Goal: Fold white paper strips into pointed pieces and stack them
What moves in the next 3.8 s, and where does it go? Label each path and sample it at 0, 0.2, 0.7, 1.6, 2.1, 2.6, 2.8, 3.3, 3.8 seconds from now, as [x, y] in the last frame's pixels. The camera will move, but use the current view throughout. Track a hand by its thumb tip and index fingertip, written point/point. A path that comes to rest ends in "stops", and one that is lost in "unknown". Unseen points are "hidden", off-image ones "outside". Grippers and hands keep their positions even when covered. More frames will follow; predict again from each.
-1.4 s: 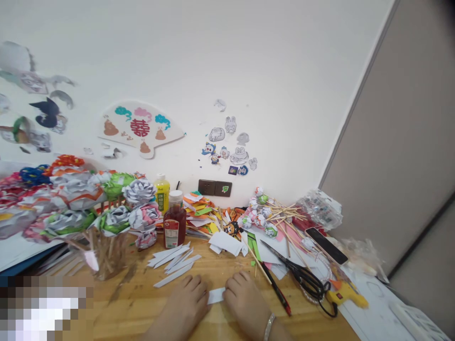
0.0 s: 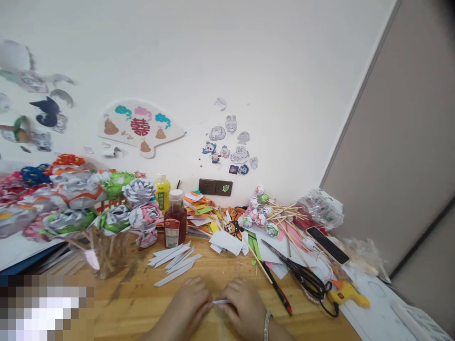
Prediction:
folded white paper strip: [220, 302] [214, 300] [217, 297] [218, 301] [205, 270] [187, 258] stops
white paper piece: [227, 242] [227, 242] [227, 242] [227, 242] [227, 242] [227, 242] [230, 244] [222, 258] [212, 277]
left hand: [215, 299]/[210, 311] [214, 300]/[206, 310] [209, 300]/[202, 311] [212, 304]/[203, 318] [197, 279]/[190, 293] [188, 276]/[195, 269] [189, 275]/[193, 273] [192, 279]/[201, 266] [196, 280]/[199, 282]
right hand: [223, 303]/[222, 306] [224, 302]/[221, 310] [226, 296]/[224, 307] [226, 298]/[224, 307] [237, 280]/[231, 279] [242, 276]/[232, 258] [244, 273]/[233, 260] [253, 269]/[246, 258] [226, 307]/[224, 273]

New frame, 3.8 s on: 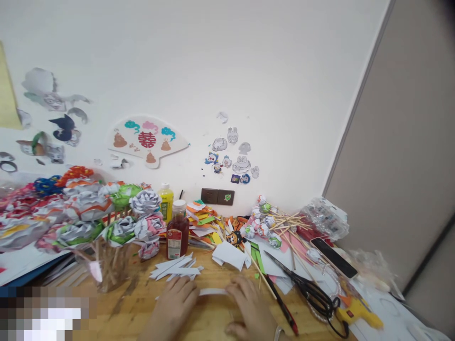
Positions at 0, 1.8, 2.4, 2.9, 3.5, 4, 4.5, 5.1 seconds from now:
white paper piece: [215, 292] [219, 312] [218, 313] [219, 313] stops
right hand: [229, 325]/[227, 288] [227, 318]/[225, 319] [229, 310]/[227, 316] [230, 309]/[226, 315] [230, 306]/[226, 313] [230, 306]/[226, 312] [234, 323]/[232, 302] [239, 329]/[235, 298]

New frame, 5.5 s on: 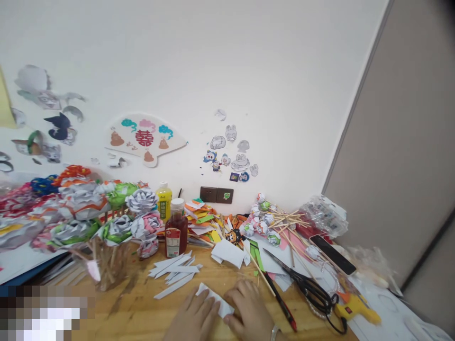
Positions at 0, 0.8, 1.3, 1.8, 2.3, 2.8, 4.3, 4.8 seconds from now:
white paper piece: [215, 300] [214, 310] [214, 318] [218, 314] [218, 310] stops
right hand: [226, 321]/[226, 304] [238, 306]/[227, 297] [223, 332]/[220, 340] [224, 335]/[225, 339] [220, 332]/[224, 325] [224, 327]/[224, 324] [220, 330]/[220, 307] outside/[217, 307]

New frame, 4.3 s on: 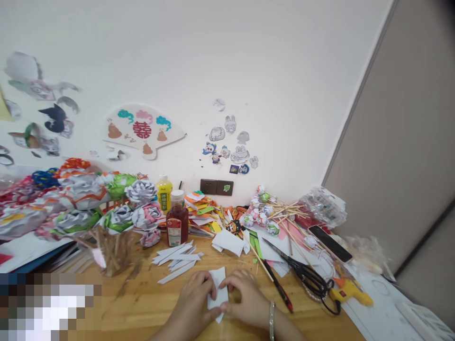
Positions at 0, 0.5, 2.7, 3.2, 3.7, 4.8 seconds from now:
left hand: [218, 307]/[215, 301] [210, 296]/[214, 284] unknown
right hand: [221, 310]/[221, 290] [218, 329]/[218, 290] [226, 320]/[222, 318] [224, 313]/[222, 313] [220, 301]/[223, 300] [223, 303]/[223, 302]

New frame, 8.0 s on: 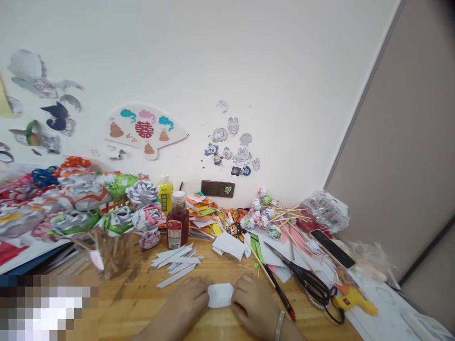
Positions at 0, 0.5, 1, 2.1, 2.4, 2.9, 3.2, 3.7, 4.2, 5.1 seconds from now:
white paper piece: [220, 296] [219, 294] [219, 293] [219, 292] [218, 292] [219, 292] [218, 293] [224, 313] [220, 319] [217, 305]
left hand: [209, 299]/[206, 307] [208, 297]/[208, 306] [206, 293]/[206, 302] [205, 298]/[201, 300] [204, 299]/[203, 292] [203, 297]/[205, 290] [208, 301]/[218, 285] [213, 316]/[227, 317] [206, 309]/[225, 289] [209, 304]/[209, 310]
right hand: [233, 302]/[233, 307] [232, 297]/[233, 301] [231, 293]/[232, 297] [237, 294]/[233, 288] [239, 293]/[233, 289] [240, 293]/[233, 290] [238, 290]/[234, 291] [230, 296]/[227, 292] [219, 329]/[214, 310] [229, 304]/[227, 310]

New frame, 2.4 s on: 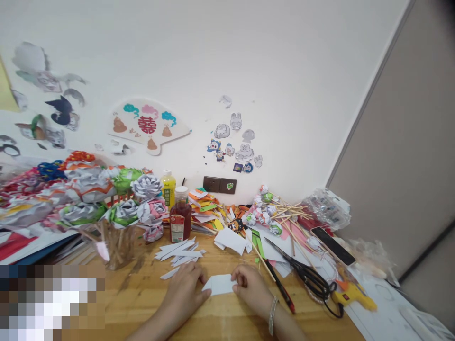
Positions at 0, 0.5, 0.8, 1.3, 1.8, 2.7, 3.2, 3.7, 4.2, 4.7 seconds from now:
white paper piece: [220, 284] [220, 284] [219, 286] [225, 304] [221, 309] [218, 296] [217, 295] [218, 294] stops
left hand: [206, 290]/[205, 284] [204, 289]/[206, 282] [210, 292]/[219, 278] [215, 307]/[228, 308] [208, 300]/[226, 282] [210, 295]/[211, 301] [208, 297]/[211, 300] [209, 294]/[206, 303] [206, 287]/[208, 295] [205, 288]/[206, 293]
right hand: [240, 286]/[234, 282] [241, 286]/[234, 283] [238, 283]/[235, 283] [231, 288]/[229, 285] [220, 319]/[215, 301] [230, 295]/[228, 301] [228, 298]/[224, 300] [232, 300]/[228, 302] [234, 294]/[231, 297] [230, 291]/[226, 292]

